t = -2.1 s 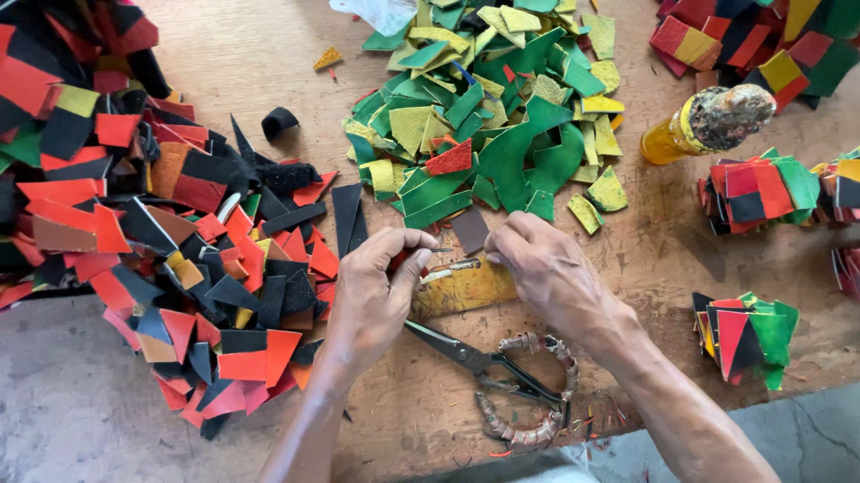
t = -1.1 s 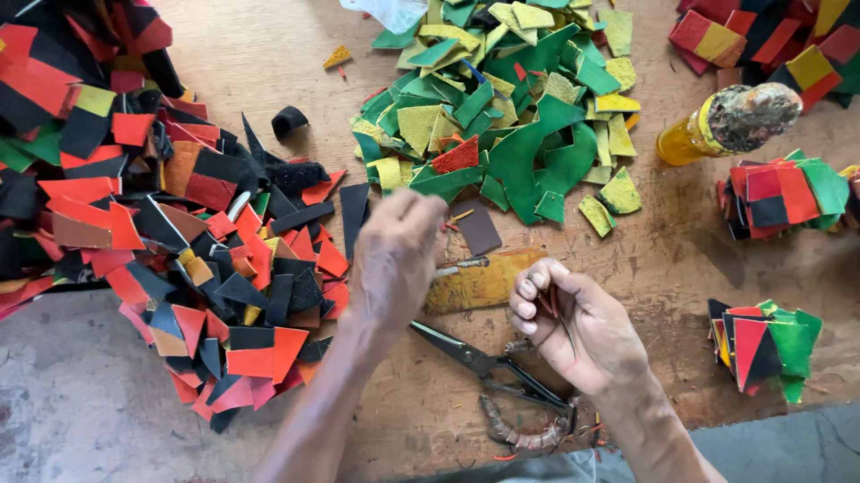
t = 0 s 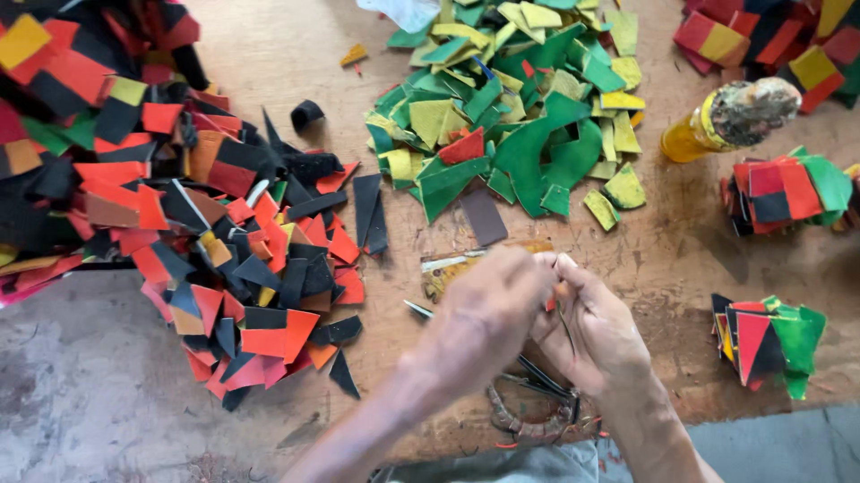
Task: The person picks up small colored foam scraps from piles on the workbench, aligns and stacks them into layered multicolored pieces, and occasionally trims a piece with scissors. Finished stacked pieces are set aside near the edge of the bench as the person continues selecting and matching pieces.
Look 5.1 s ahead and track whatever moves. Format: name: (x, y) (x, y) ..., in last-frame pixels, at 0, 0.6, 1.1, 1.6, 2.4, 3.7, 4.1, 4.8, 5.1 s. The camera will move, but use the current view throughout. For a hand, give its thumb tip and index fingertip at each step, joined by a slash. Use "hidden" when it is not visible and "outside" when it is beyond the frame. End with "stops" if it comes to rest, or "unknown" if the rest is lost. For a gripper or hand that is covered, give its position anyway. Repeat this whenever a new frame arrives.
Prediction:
scissors with wrapped handles: (521, 369) (521, 369) (521, 369) (521, 369) (521, 369) (521, 369) (521, 369) (521, 369) (509, 350)
red and brown foam piece: (124, 205) (124, 205) (124, 205) (124, 205) (196, 219) hidden (265, 306) (267, 306) (417, 290)
bunch of thin foam trimmings: (554, 303) (615, 441) hidden hidden hidden hidden hidden hidden hidden
left hand: (529, 299)/(541, 286) outside/(589, 481) (363, 387)/(379, 368) (256, 300)/(230, 280) (197, 237)/(177, 209) (282, 287)/(272, 281) (253, 283)/(244, 266) (269, 306)/(250, 300) (425, 294)/(420, 267)
right hand: (570, 259)/(541, 263) outside/(633, 469) (478, 368)/(474, 317) (382, 289)/(376, 213) (349, 339)/(335, 289) (307, 238)/(318, 194) (432, 308)/(433, 271) (515, 368)/(524, 315) (537, 387)/(535, 334)

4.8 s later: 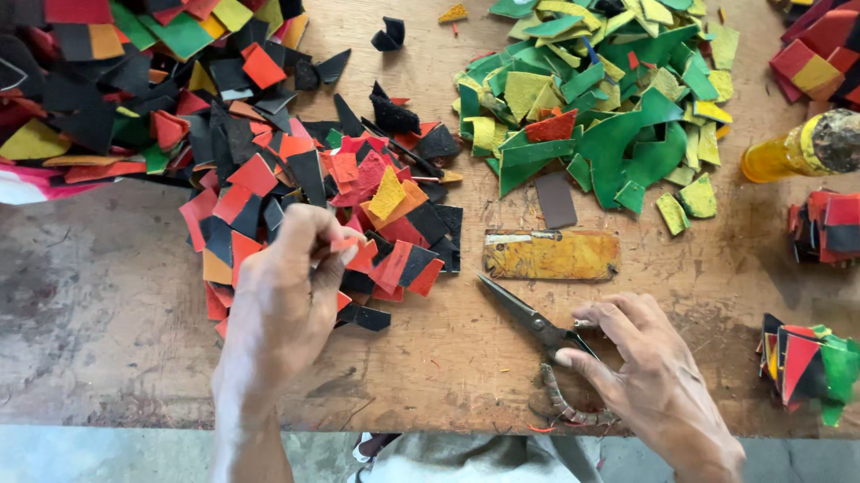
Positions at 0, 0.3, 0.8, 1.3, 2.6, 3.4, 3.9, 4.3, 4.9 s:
scissors with wrapped handles: (555, 338) (558, 340) (575, 359) (659, 393) (578, 311) (581, 313) (580, 315) (617, 288) (644, 229)
red and brown foam piece: (347, 247) (494, 260) (541, 233) (552, 239) (570, 226) (576, 235) (574, 245) (557, 222) (548, 256)
left hand: (345, 248)/(331, 238) (500, 267)/(501, 238) (527, 252)/(520, 198) (528, 268)/(525, 251) (566, 236)/(573, 195) (570, 246)/(576, 205) (571, 256)/(576, 217) (542, 262)/(566, 221) (530, 311)/(554, 195)
right hand: (563, 359)/(581, 308) (577, 382)/(582, 329) (603, 409)/(608, 359) (651, 439)/(649, 397) (541, 331)/(552, 327) (541, 319)/(549, 318) (547, 313)/(554, 322) (575, 298)/(574, 305) (616, 262)/(632, 254)

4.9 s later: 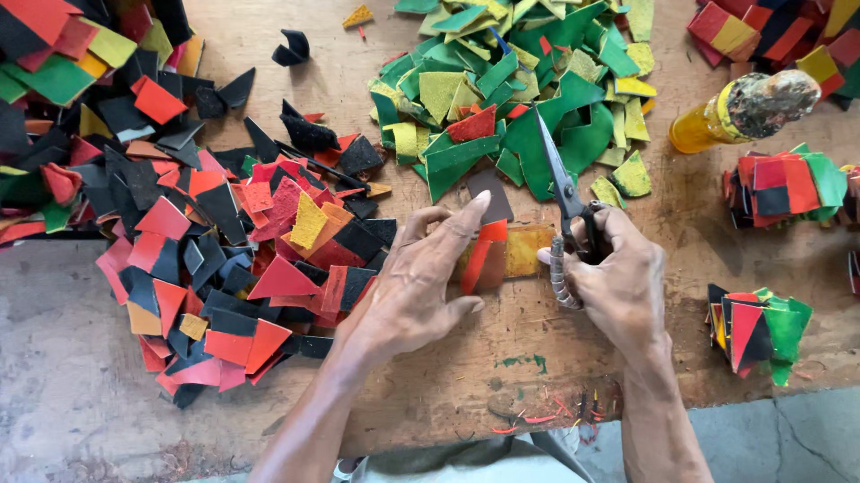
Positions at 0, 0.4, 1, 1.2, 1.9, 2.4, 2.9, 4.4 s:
scissors with wrapped handles: (575, 217) (567, 222) (560, 234) (559, 234) (568, 233) (571, 264) (564, 262) (564, 262)
red and brown foam piece: (484, 256) (480, 265) (475, 271) (475, 271) (479, 274) (489, 293) (491, 340) hidden
red foam piece with black center stripe: (348, 288) (348, 288) (348, 288) (348, 288) (348, 288) (348, 288) (348, 288) (418, 293)
left hand: (478, 312)/(480, 194) (487, 311)/(482, 208) (454, 264)/(456, 216) (452, 263)/(459, 217) (476, 295)/(465, 226) (486, 297)/(486, 273) (471, 336)/(467, 305) (434, 280)/(433, 266)
right hand: (561, 249)/(575, 239) (541, 262)/(574, 244) (542, 275)/(577, 253) (540, 274)/(575, 254) (552, 265)/(576, 249) (577, 301)/(609, 264) (505, 342)/(501, 311) (458, 322)/(469, 283)

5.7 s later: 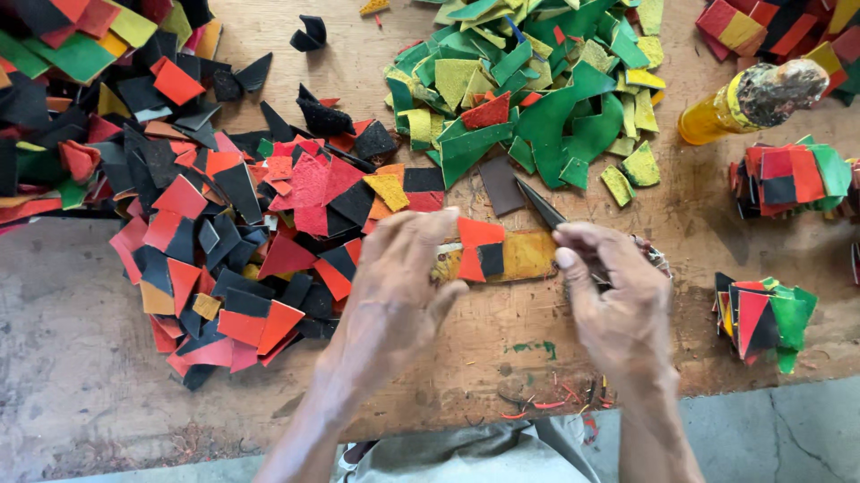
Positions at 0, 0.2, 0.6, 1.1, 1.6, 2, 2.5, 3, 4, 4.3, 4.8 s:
scissors with wrapped handles: (571, 237) (571, 237) (585, 248) (583, 246) stops
left hand: (457, 288)/(446, 210) (475, 299)/(482, 196) (479, 299)/(482, 194) (472, 307)/(479, 195) (450, 304)/(462, 206) (473, 304)/(481, 211) (468, 305)/(472, 202) (468, 304)/(475, 209) (412, 245)/(407, 202) (426, 243)/(420, 202) (426, 240)/(421, 201)
right hand: (558, 254)/(566, 226) (590, 290)/(623, 249) (593, 297)/(623, 258) (593, 299)/(622, 260) (595, 299)/(622, 261) (595, 299)/(622, 262) (595, 303)/(623, 264) stops

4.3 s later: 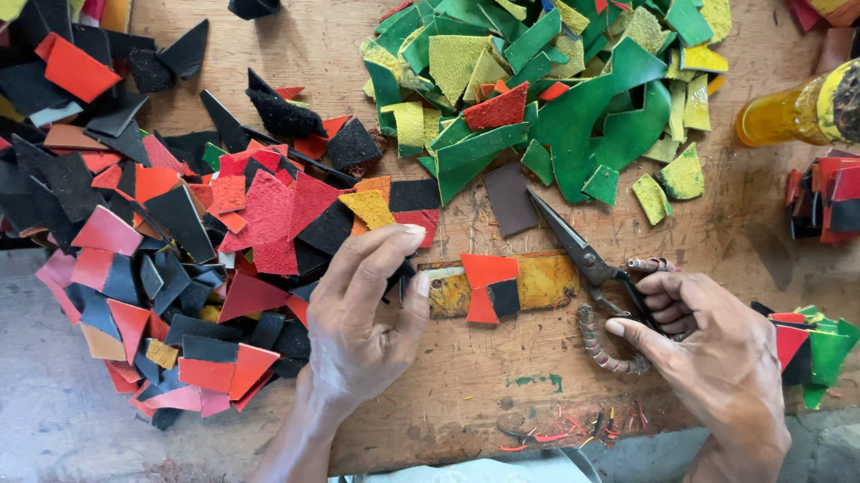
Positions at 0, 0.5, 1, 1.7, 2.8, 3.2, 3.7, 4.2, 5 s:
scissors with wrapped handles: (601, 274) (599, 273) (600, 267) (650, 292) (625, 290) (624, 288) (627, 288) (628, 289) (581, 347)
orange-red foam piece with black corner: (490, 287) (490, 287) (490, 287) (490, 287) (502, 295) (495, 307) (507, 277) (477, 302) (474, 289)
small black foam scrap: (399, 275) (398, 274) (397, 270) (384, 268) (379, 274) stops
flat yellow glue-stained plate: (520, 282) (520, 282) (520, 282) (520, 282) (520, 282) (520, 282) (541, 268) (526, 313) (525, 419)
left hand: (419, 273)/(410, 233) (419, 268)/(412, 231) (415, 265)/(408, 229) (400, 259)/(392, 228) (489, 317)/(516, 228) (464, 314)/(514, 240) (496, 321)/(500, 228) (478, 321)/(448, 284) (487, 298)/(491, 271)
right hand: (615, 324)/(648, 284) (614, 323)/(646, 282) (614, 319)/(648, 283) (626, 330)/(643, 306) (607, 322)/(628, 304) (607, 322)/(627, 303) (610, 326)/(628, 302) (612, 328)/(626, 304) (556, 392)/(555, 366)

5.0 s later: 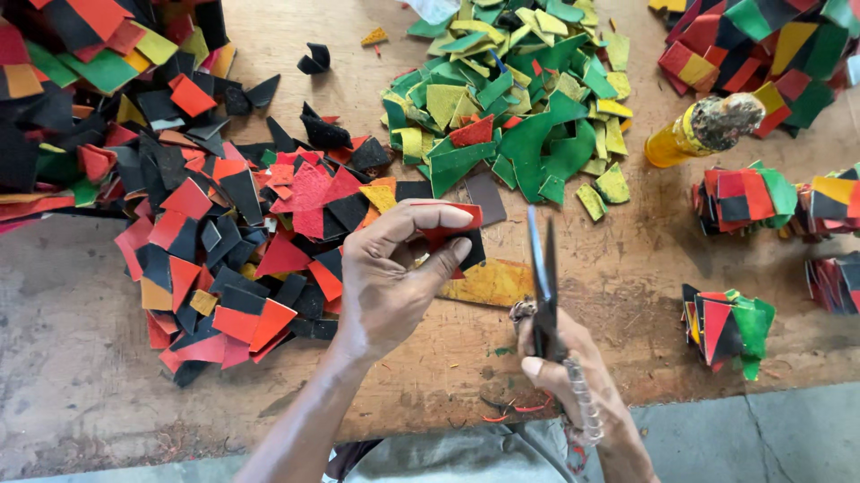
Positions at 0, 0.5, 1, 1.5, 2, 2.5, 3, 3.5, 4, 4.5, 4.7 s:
scissors with wrapped handles: (548, 326) (511, 316) (507, 313) (510, 310) (511, 309) (605, 278) (623, 276) (617, 278) stops
orange-red foam piece with black corner: (456, 236) (472, 235) (470, 230) (477, 241) (483, 252) (490, 275) (475, 278) stops
left hand: (465, 245)/(467, 221) (482, 237)/(478, 209) (485, 232)/(482, 202) (487, 243)/(487, 216) (495, 257)/(496, 232) (490, 270)/(500, 231) (463, 315)/(472, 222) (450, 316)/(476, 227) (466, 311)/(458, 256) (461, 320)/(453, 247) (456, 326)/(453, 240)
right hand: (529, 364)/(529, 348) (483, 351)/(494, 334) (485, 330)/(494, 337) (486, 325)/(496, 332) (495, 321)/(502, 338) (578, 288)/(574, 298) (594, 288)/(582, 296) (589, 290)/(587, 304) stops

